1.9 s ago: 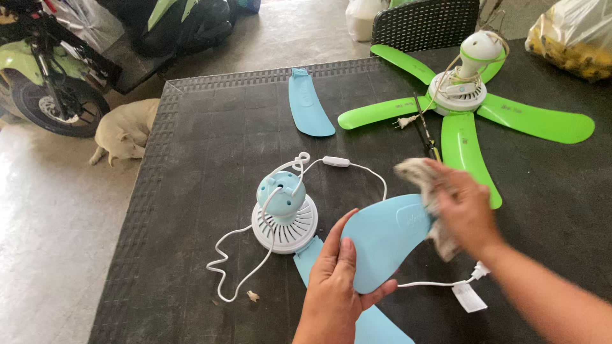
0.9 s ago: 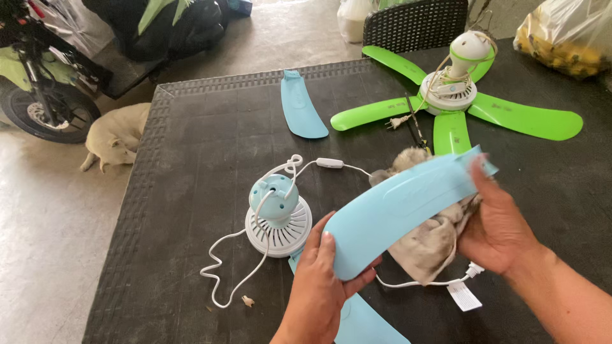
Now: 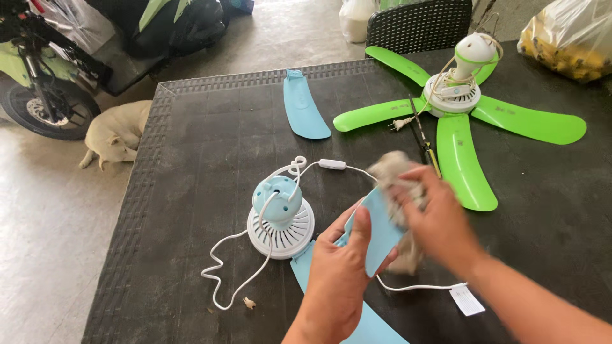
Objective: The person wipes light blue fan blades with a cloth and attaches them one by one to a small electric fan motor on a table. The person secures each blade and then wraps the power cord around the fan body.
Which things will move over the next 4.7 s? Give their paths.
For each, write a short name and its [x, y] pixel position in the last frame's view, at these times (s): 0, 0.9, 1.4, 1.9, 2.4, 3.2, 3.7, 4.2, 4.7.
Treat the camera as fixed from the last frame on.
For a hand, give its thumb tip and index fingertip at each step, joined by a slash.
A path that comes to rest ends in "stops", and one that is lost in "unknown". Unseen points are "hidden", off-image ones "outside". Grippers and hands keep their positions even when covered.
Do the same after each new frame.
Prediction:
beige cleaning cloth: [400, 186] [372, 206] [415, 175] [451, 217] [445, 204] stops
light blue fan blade: [379, 227] [350, 234] [379, 219] [377, 218] [364, 205] [432, 246] [422, 275] [430, 292] [413, 271]
blue and white fan motor with cord: [280, 219] [280, 219] [280, 219] [280, 219] [280, 219] [280, 206] [275, 202] [293, 200] [295, 201]
left hand: [360, 212]/[379, 205] [355, 228]/[359, 205] [361, 236]/[363, 210] [341, 228]/[346, 207] [308, 199]/[340, 199] [310, 226]/[254, 211] [298, 199]/[270, 194] [309, 194]/[291, 195] [315, 196]/[293, 198]
right hand: [390, 189]/[400, 173] [386, 214]/[380, 185] [429, 174]/[421, 170] [441, 183]/[443, 173] [366, 237]/[339, 219] [389, 206]/[384, 190] [370, 235]/[373, 237] [360, 237]/[359, 233] [357, 201]/[335, 222]

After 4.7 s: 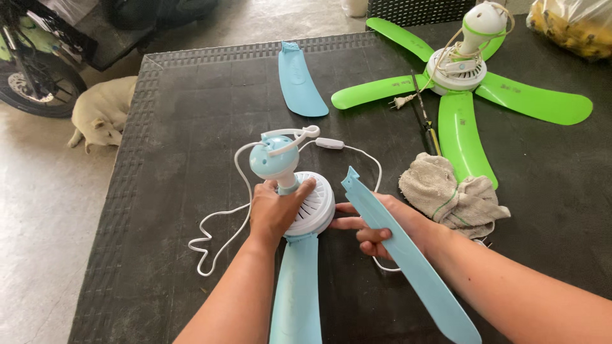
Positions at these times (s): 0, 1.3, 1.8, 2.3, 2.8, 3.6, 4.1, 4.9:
light blue fan blade: [411, 260] [423, 286] [416, 292] [415, 293] [408, 288] [443, 298] [442, 295] [450, 289]
blue and white fan motor with cord: [292, 187] [285, 194] [297, 196] [297, 197] [297, 190] [300, 198] stops
left hand: [313, 182]/[289, 184] [326, 201]/[309, 199] [336, 206]/[317, 201] [339, 210]/[320, 202] [309, 184]/[310, 183] [337, 209]/[310, 189] [335, 203]/[313, 189] [337, 203]/[311, 190]
right hand: [356, 188]/[332, 210] [343, 223]/[353, 241] [346, 227]/[350, 245] [350, 230]/[349, 248] [345, 222]/[344, 236] [346, 232]/[347, 246] [349, 222]/[354, 240] [346, 224]/[351, 241]

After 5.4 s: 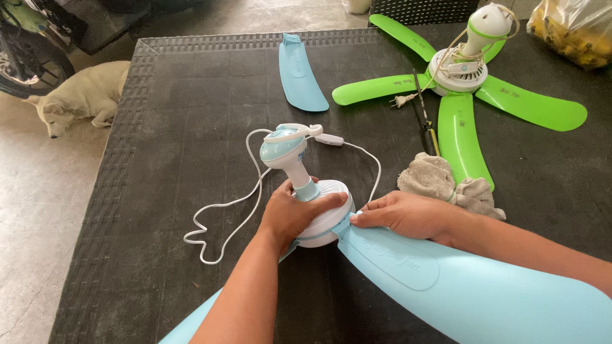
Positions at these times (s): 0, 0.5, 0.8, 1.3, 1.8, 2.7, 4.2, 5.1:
light blue fan blade: [449, 287] [454, 291] [458, 286] [454, 291] [450, 289] [400, 284] [291, 235] [298, 276]
light blue fan blade: [301, 75] [301, 75] [301, 75] [301, 75] [301, 75] [301, 75] [307, 78] [370, 149]
blue and white fan motor with cord: [307, 192] [309, 192] [312, 192] [314, 191] [313, 192] [306, 174] [290, 175] [290, 175]
left hand: [342, 200]/[313, 185] [345, 199]/[319, 182] [348, 201]/[320, 183] [348, 202]/[321, 183] [350, 202]/[321, 183] [338, 195]/[308, 156] [310, 225]/[268, 201] [374, 190]/[361, 195]
right hand: [350, 220]/[354, 236] [358, 227]/[356, 236] [358, 223]/[357, 234] [355, 224]/[357, 236] [354, 223]/[356, 235] [333, 214]/[333, 225] [324, 98]/[325, 104] [393, 210]/[383, 219]

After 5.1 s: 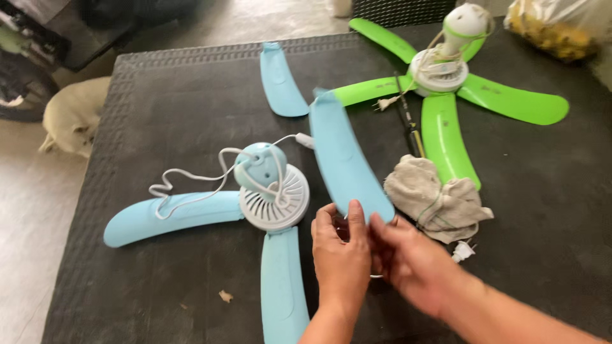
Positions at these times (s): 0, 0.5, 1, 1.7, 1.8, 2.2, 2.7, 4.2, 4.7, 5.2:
beige cleaning cloth: [435, 199] [435, 193] [421, 180] [358, 194] [368, 186] [342, 200] [387, 190] [386, 227] [383, 186] [351, 209]
light blue fan blade: [346, 161] [347, 195] [353, 208] [400, 170] [401, 174] [380, 185] [355, 231] hidden [357, 238] [352, 245]
left hand: [355, 199]/[344, 204] [327, 209]/[342, 218] [325, 213]/[348, 222] [349, 213]/[366, 206] [354, 212]/[376, 211] [340, 217]/[355, 223] [324, 230]/[348, 232] [335, 164]/[364, 165] [326, 222]/[340, 190] [335, 200]/[350, 191]
right hand: [378, 217]/[368, 226] [418, 230]/[418, 193] [436, 167]/[433, 159] [374, 245]/[362, 211] [383, 226]/[374, 194] [363, 231]/[355, 198] [392, 194]/[409, 160] [366, 254]/[367, 187] [393, 190]/[391, 161] [372, 218]/[369, 191]

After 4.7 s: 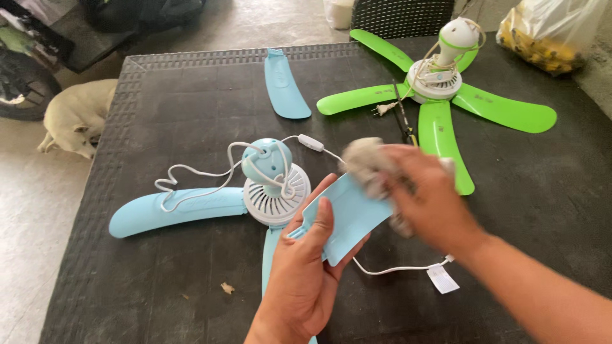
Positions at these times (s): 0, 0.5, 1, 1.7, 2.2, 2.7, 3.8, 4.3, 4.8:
beige cleaning cloth: [373, 170] [343, 188] [341, 188] [403, 207] [406, 190] stops
light blue fan blade: [271, 258] [271, 258] [271, 258] [271, 258] [271, 258] [271, 258] [286, 286] [250, 281] [222, 277]
light blue fan blade: [349, 215] [345, 224] [340, 225] [328, 195] [369, 196] [366, 216] [425, 255] [418, 268] [399, 257]
blue and white fan motor with cord: [274, 183] [274, 183] [274, 183] [274, 183] [274, 183] [274, 183] [273, 176] [272, 175] [262, 180]
left hand: [320, 203]/[333, 178] [328, 186]/[343, 180] [332, 195]/[343, 182] [315, 185]/[318, 169] [330, 179]/[341, 167] [305, 203]/[335, 202] [303, 205]/[268, 176] [294, 217]/[278, 178] [283, 229]/[255, 160]
right hand: [382, 179]/[381, 153] [363, 205]/[360, 179] [364, 196]/[363, 169] [415, 207]/[415, 180] [382, 244]/[381, 186] [368, 239]/[350, 220] [383, 211]/[378, 193] [369, 229]/[365, 216] [351, 225]/[344, 196]

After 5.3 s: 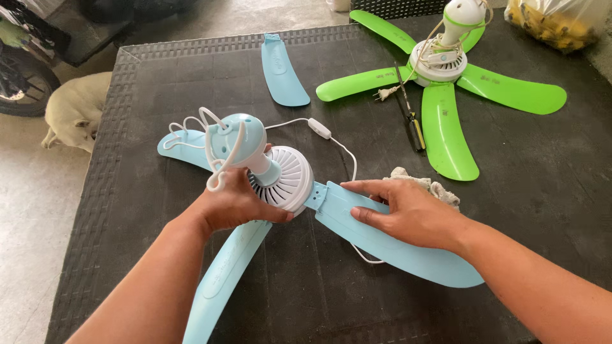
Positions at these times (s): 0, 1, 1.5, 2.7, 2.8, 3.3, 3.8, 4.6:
light blue fan blade: [225, 275] [247, 275] [247, 271] [262, 280] stops
light blue fan blade: [397, 241] [405, 253] [415, 245] [430, 262] [434, 270] [426, 264] stops
blue and white fan motor with cord: [266, 169] [282, 174] [277, 164] [298, 181] stops
left hand: [289, 223]/[267, 148] [309, 224]/[289, 175] [308, 213]/[272, 143] [323, 236]/[305, 188] [327, 239]/[310, 181] [323, 238]/[296, 163] [323, 239]/[302, 189] [325, 237]/[297, 183]
right hand: [346, 213]/[339, 186] [358, 224]/[350, 195] [360, 211]/[355, 186] [349, 212]/[355, 225] [347, 216]/[353, 229] [343, 212]/[343, 222] [344, 218]/[352, 228] [345, 215]/[348, 220]

